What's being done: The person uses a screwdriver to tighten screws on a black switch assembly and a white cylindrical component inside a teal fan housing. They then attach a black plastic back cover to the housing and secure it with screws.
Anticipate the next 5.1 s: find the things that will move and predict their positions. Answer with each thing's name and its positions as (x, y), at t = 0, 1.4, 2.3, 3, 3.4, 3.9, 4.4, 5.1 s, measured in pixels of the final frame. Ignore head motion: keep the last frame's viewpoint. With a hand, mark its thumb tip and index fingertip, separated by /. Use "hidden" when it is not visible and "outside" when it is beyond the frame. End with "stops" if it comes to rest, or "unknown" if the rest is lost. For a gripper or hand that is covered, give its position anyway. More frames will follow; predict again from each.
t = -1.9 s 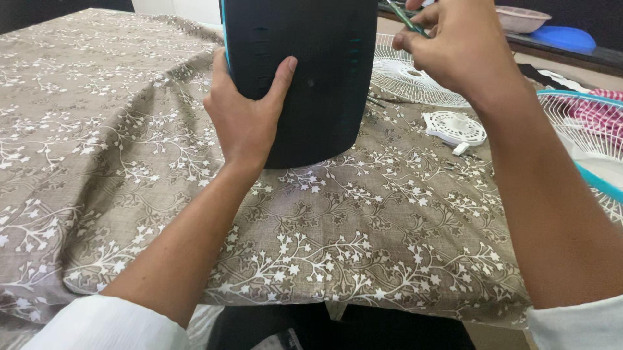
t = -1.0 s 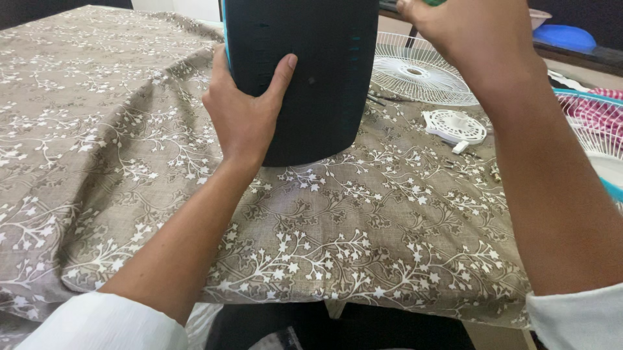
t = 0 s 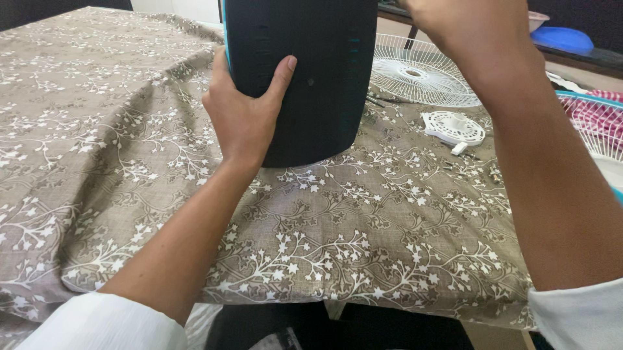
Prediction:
green screwdriver: hidden outside hidden (406, 0) outside outside outside outside
right hand: outside/(429, 16) outside/(427, 8) outside/(424, 8) (399, 16)/(421, 16) outside/(422, 16) (406, 18)/(425, 21) unknown

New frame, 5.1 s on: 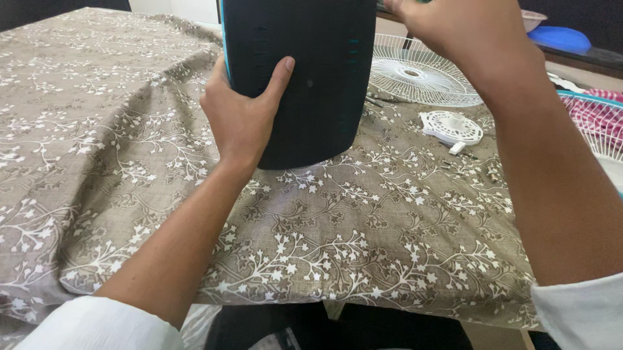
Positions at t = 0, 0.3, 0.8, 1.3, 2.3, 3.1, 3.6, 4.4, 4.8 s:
teal fan base with black cover: (303, 72) (304, 73) (303, 73) (305, 74) (305, 76) (305, 73) (287, 61) (307, 68) (311, 81)
green screwdriver: (422, 2) (413, 1) outside outside (406, 3) outside (403, 64) (408, 89) (407, 80)
left hand: (290, 63)/(263, 59) (290, 62)/(262, 58) (291, 61)/(265, 59) (293, 63)/(266, 60) (292, 64)/(264, 60) (293, 63)/(262, 60) (250, 52)/(236, 50) (221, 58)/(279, 36) (224, 47)/(280, 39)
right hand: (390, 7)/(419, 2) (392, 7)/(416, 4) (393, 4)/(414, 10) (400, 8)/(423, 24) (400, 6)/(420, 3) outside/(410, 10) (380, 60)/(391, 82) (382, 74)/(399, 82) (383, 75)/(402, 75)

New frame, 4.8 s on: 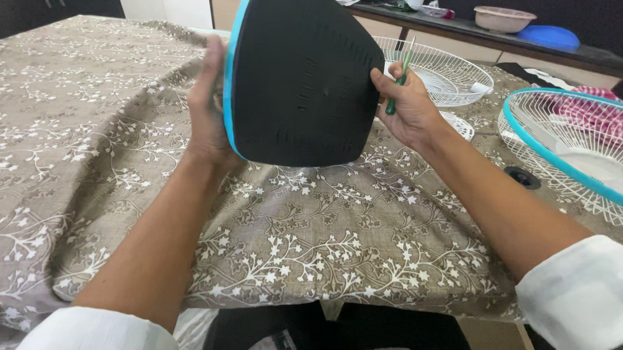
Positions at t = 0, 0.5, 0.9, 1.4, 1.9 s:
teal fan base with black cover: (304, 83) (317, 107) (303, 106) stops
green screwdriver: (400, 80) (410, 66) (404, 24) (309, 95) (311, 95)
small silver screw: hidden (280, 57) (246, 57) (260, 68) (262, 70)
left hand: (214, 50)/(271, 41) (262, 74)/(286, 24) (258, 64)/(260, 25) (259, 77)/(262, 41) (261, 75)/(266, 44)
right hand: (376, 75)/(395, 75) (380, 71)/(403, 64) (368, 41)/(389, 41) (310, 100)/(316, 95) (312, 97)/(316, 92)

